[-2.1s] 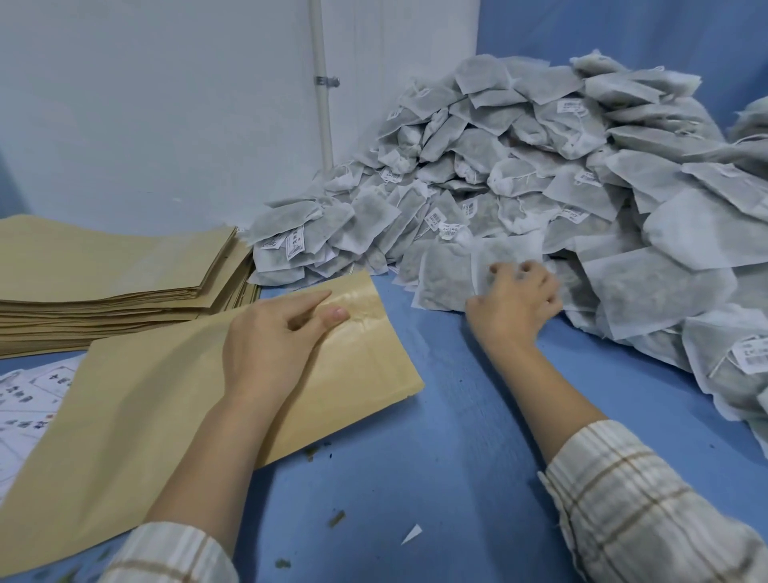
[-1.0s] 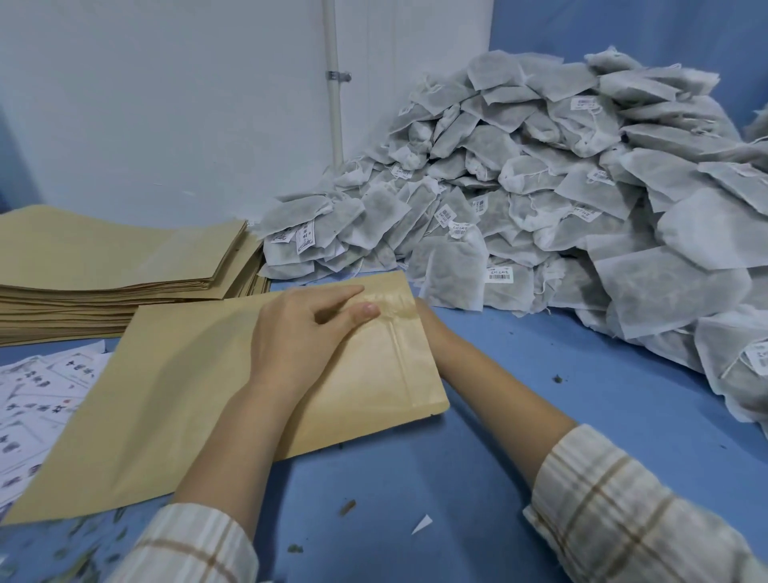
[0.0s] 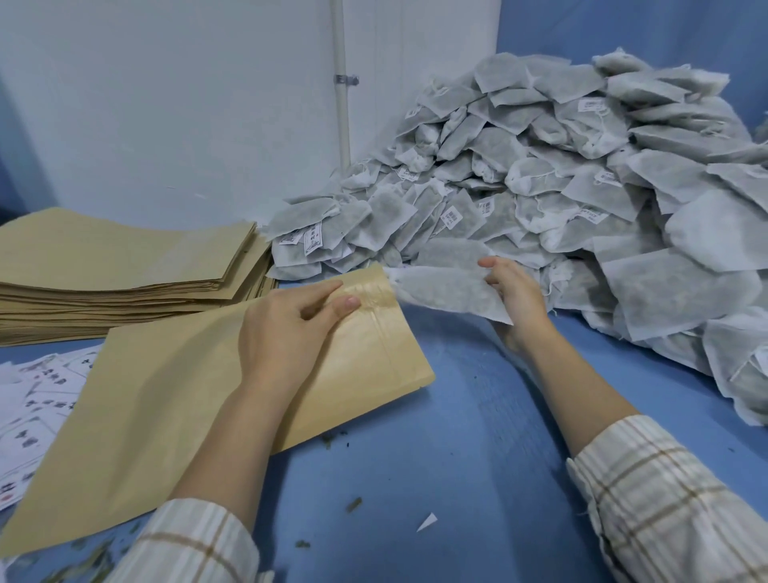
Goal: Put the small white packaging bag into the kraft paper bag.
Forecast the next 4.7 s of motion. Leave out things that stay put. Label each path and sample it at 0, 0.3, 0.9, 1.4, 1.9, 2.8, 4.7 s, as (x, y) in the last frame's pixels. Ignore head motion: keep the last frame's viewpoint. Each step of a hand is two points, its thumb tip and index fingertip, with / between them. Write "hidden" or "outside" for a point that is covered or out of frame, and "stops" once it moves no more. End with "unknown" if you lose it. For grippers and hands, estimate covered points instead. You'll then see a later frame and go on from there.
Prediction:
kraft paper pouch with window: (210, 403) (210, 402) (237, 389) (284, 366) (286, 373) (249, 382) outside
small white sachet: (450, 292) (440, 318) (423, 301) hidden hidden hidden hidden
small white sachet: (454, 252) (454, 252) (454, 252) (454, 252) (454, 252) (484, 275) hidden
left hand: (357, 292)/(343, 274) (353, 291)/(340, 274) (363, 279)/(365, 269) (420, 291)/(421, 277) (414, 304)/(414, 288) (385, 294)/(380, 281) outside
right hand: (483, 278)/(476, 263) (444, 292)/(441, 278) (385, 316)/(383, 327) unknown

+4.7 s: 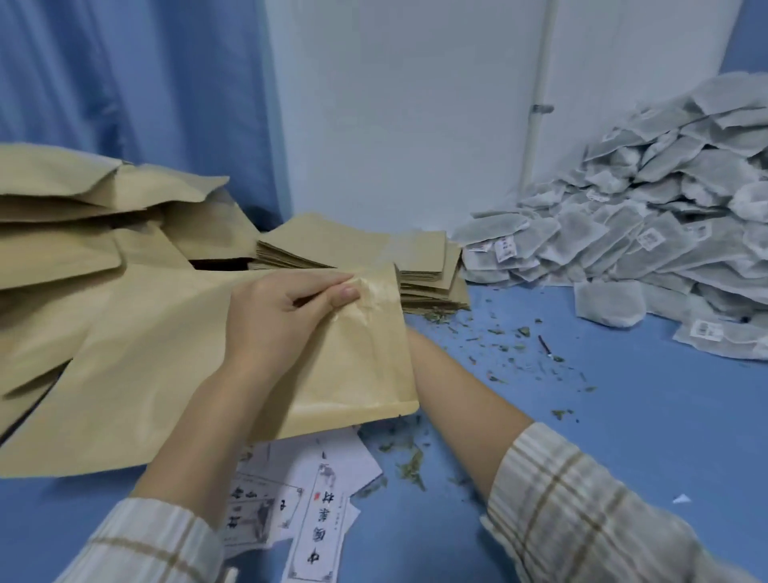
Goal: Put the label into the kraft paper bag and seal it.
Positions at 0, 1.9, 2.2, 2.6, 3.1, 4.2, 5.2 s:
kraft paper pouch with window: (216, 367) (329, 355) (365, 338) (372, 313) (465, 268) (541, 259) (600, 248)
left hand: (356, 285)/(359, 265) (432, 391)/(416, 287) (401, 404)/(441, 322) (362, 340)/(405, 287) (444, 258)/(457, 209) (455, 54)/(440, 103) (492, 85)/(478, 138)

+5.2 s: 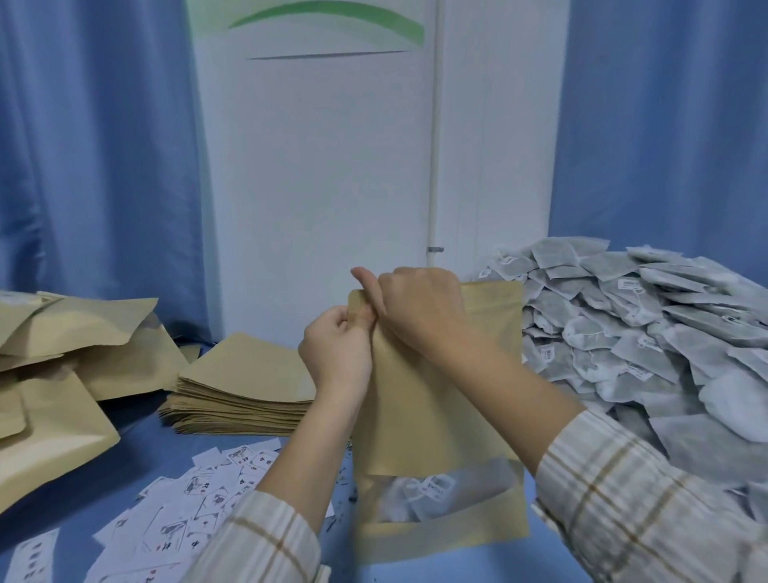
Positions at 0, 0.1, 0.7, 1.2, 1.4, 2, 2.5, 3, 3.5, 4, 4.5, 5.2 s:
kraft paper pouch with window: (439, 421) (439, 420) (409, 425) (403, 425) (404, 428) (409, 424) (419, 439) (417, 435) (414, 439) (417, 438) (417, 432) (422, 416)
left hand: (364, 301)/(355, 339) (366, 296)/(353, 338) (330, 295)/(323, 334) (400, 299)/(397, 286) (414, 302)/(405, 291) (442, 296)/(426, 306) (454, 305)/(429, 318) (430, 316)/(402, 317) (429, 326)/(406, 316) (413, 316)/(382, 324) (394, 316)/(366, 317) (377, 317)/(355, 321)
right hand: (362, 281)/(402, 311) (375, 275)/(409, 307) (415, 322)/(454, 309) (439, 322)/(452, 303) (467, 325)/(490, 319) (472, 307)/(474, 312) (453, 318)/(461, 318) (456, 318)/(461, 309) (423, 314)/(422, 308) (405, 322)/(426, 321) (416, 321)/(429, 315) (373, 318)/(377, 310)

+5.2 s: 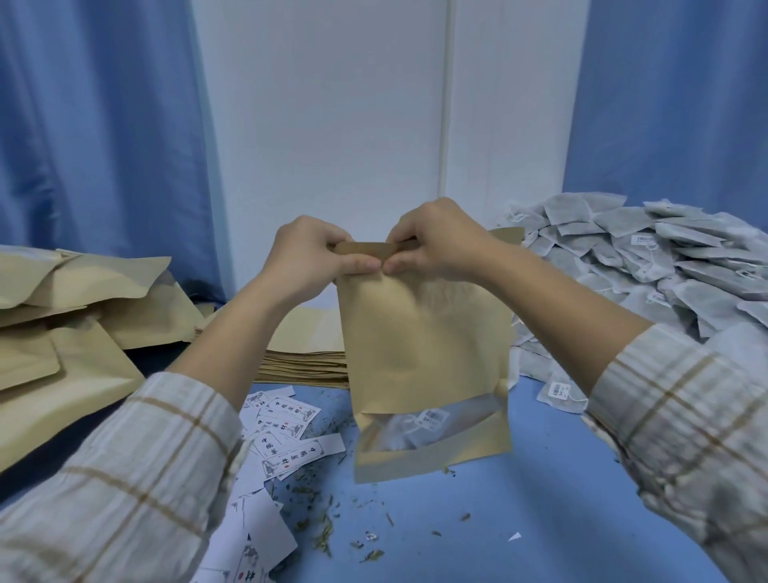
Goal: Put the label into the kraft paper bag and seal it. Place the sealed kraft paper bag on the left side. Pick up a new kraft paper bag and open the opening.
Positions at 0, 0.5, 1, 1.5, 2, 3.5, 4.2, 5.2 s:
kraft paper pouch with window: (427, 355) (408, 320) (449, 327) (430, 360) (114, 241) (207, 443) stops
kraft paper pouch: (306, 331) (306, 331) (306, 331) (306, 331) (306, 331) (267, 293) (376, 395) (378, 451)
left hand: (385, 263)/(363, 267) (387, 263)/(359, 244) (375, 364)/(366, 372) (364, 349)/(375, 352) (103, 321)/(173, 311) (279, 351)/(277, 321) (363, 458)/(376, 371) (453, 406)/(447, 420)
right hand: (380, 265)/(385, 257) (452, 246)/(462, 249) (514, 318)/(513, 319) (487, 401)/(479, 381) (153, 243)/(146, 263) (299, 368)/(284, 343) (451, 376)/(447, 377) (445, 433)/(439, 434)

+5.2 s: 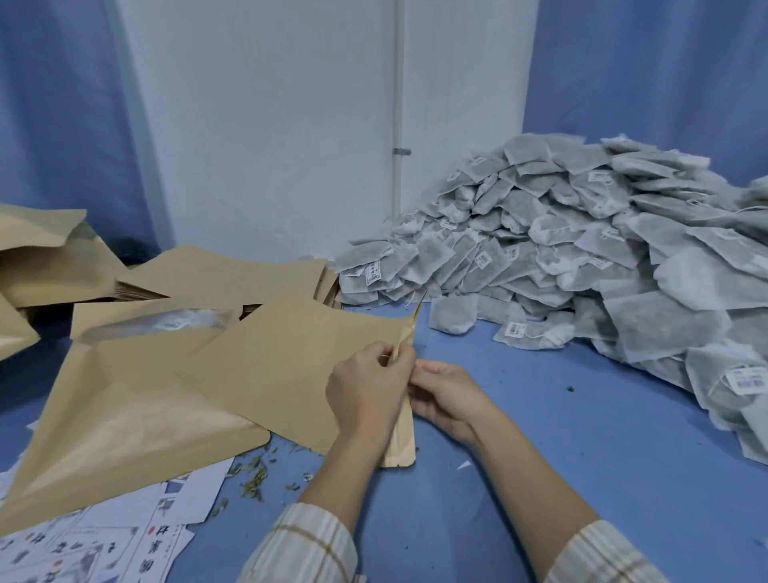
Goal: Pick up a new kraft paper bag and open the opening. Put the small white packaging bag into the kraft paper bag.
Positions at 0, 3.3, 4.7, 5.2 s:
kraft paper pouch: (300, 373) (349, 376) (373, 359) (347, 355)
small white sachet with barcode tag: (534, 334) (534, 334) (471, 329) hidden
left hand: (400, 339)/(395, 355) (446, 314)/(439, 309) (445, 312)/(436, 305) (419, 305)/(412, 302)
right hand: (393, 368)/(386, 370) (432, 345)/(436, 360) (478, 342)/(469, 335) (430, 335)/(419, 334)

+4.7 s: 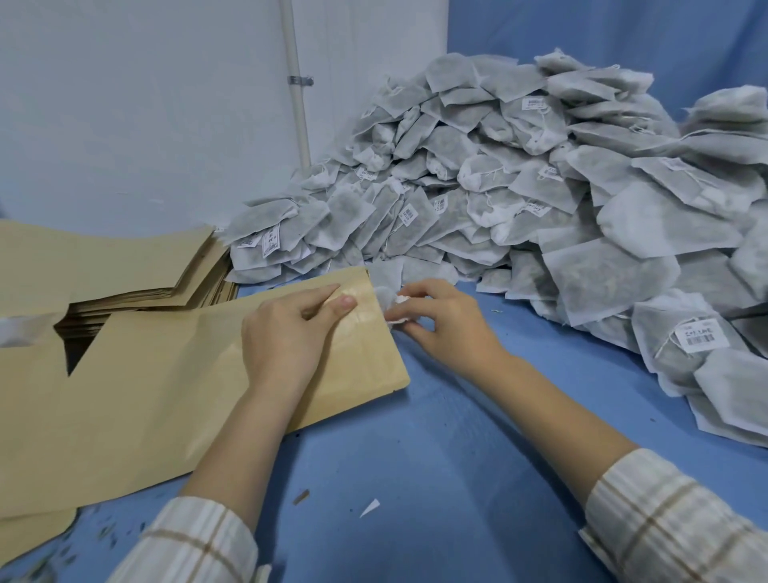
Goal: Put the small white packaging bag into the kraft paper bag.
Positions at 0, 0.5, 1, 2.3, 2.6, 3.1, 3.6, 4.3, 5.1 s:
kraft paper pouch: (198, 391) (157, 398) (147, 404) (166, 395) (166, 395) (160, 400) (208, 385) (302, 381) (291, 387)
small white sachet: (428, 270) (428, 270) (428, 270) (428, 270) (402, 269) (384, 293) hidden hidden hidden
small white sachet with barcode tag: (608, 279) (608, 279) (608, 279) (608, 279) (608, 279) (608, 279) (608, 279) (604, 269) (480, 290)
left hand: (347, 289)/(338, 279) (312, 282)/(307, 278) (308, 285)/(298, 279) (327, 286)/(315, 277) (320, 287)/(309, 278) (320, 287)/(307, 281) (350, 274)/(345, 270) (446, 276)/(439, 288) (432, 266)/(420, 262)
right hand: (397, 322)/(385, 314) (337, 318)/(320, 320) (421, 282)/(415, 265) (395, 280)/(388, 276) (411, 280)/(428, 262) (411, 300)/(405, 276) (366, 310)/(360, 313) (557, 303)/(590, 255) (493, 290)/(497, 291)

